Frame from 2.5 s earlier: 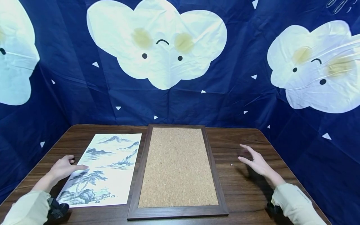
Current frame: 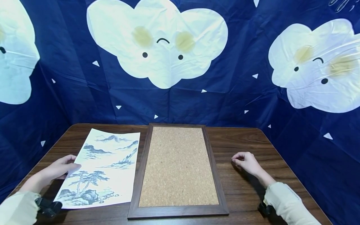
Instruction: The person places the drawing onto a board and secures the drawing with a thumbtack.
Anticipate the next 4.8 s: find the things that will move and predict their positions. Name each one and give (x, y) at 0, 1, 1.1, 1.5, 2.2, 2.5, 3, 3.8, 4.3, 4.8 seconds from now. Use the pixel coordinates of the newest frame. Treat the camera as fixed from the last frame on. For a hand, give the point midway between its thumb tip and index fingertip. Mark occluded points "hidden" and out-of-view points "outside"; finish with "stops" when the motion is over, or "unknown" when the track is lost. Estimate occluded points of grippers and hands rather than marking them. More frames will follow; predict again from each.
ink landscape drawing: (104, 164) (104, 150) (104, 148) (129, 152) (167, 160) (170, 161) (176, 164) stops
small metal thumbtack: (232, 159) (232, 156) (231, 156) (228, 156) (219, 156) (216, 156) (211, 155) (208, 156) (208, 155) (203, 148)
right hand: (228, 161) (229, 157) (228, 157) (223, 158) (216, 157) (213, 156) (208, 156) (205, 157) (203, 155) (198, 149)

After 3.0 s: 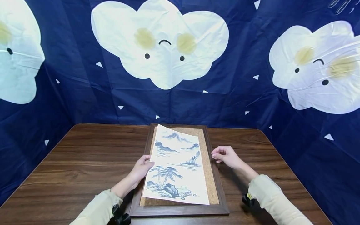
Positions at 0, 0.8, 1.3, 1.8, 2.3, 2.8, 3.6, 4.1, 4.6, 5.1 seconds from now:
small metal thumbtack: (212, 155) (209, 156) (209, 155) (203, 148) (197, 144) (192, 137) (184, 136) (182, 135) stops
left hand: (148, 162) (150, 162) (149, 161) (137, 158) (139, 164) stops
right hand: (208, 156) (206, 157) (204, 155) (199, 149) (192, 144) (186, 138) (178, 136) stops

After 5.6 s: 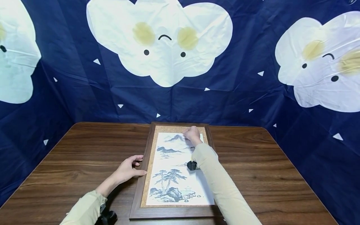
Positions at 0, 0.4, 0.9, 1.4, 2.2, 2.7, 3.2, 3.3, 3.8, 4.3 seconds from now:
right hand: (180, 134) (180, 134) (179, 135) (179, 135) (180, 134) (180, 135) (179, 134) (179, 133) (193, 134) unknown

